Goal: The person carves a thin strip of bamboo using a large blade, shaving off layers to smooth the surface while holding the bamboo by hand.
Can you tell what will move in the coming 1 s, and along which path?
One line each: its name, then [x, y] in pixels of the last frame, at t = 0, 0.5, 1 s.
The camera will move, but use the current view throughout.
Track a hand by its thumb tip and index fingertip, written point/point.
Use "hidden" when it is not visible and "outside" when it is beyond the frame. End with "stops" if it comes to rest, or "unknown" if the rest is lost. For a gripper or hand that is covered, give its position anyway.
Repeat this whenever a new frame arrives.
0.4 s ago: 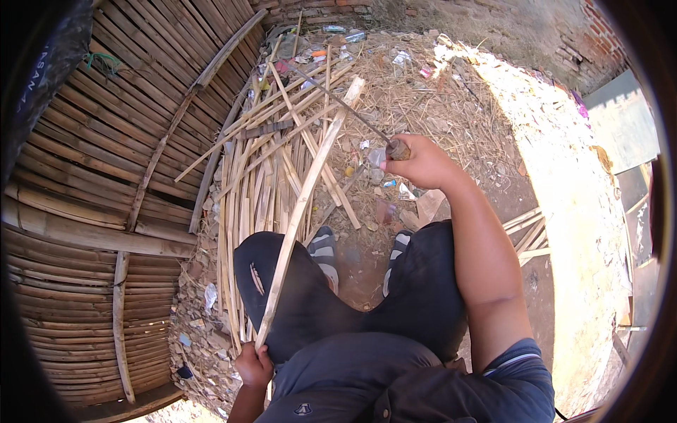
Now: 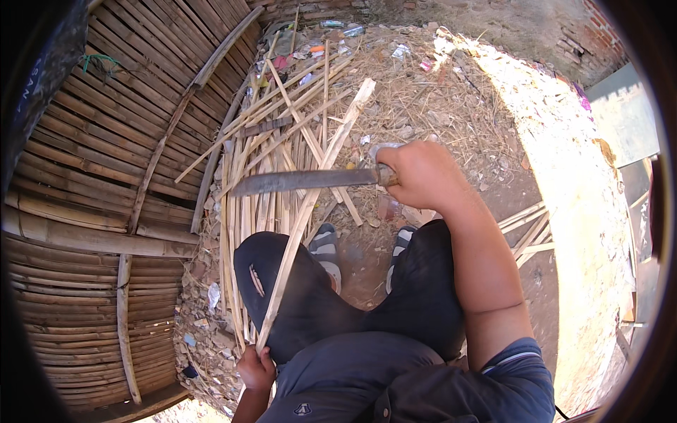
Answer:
large machete blade: [319, 179] [331, 122] [342, 112]
long thin bamboo strip: [308, 206] [284, 184] [307, 150]
left hand: [266, 347]/[259, 350] [240, 306]/[235, 309] [265, 209]/[253, 215]
right hand: [396, 181]/[393, 165] [400, 153]/[405, 137] [404, 147]/[407, 130]

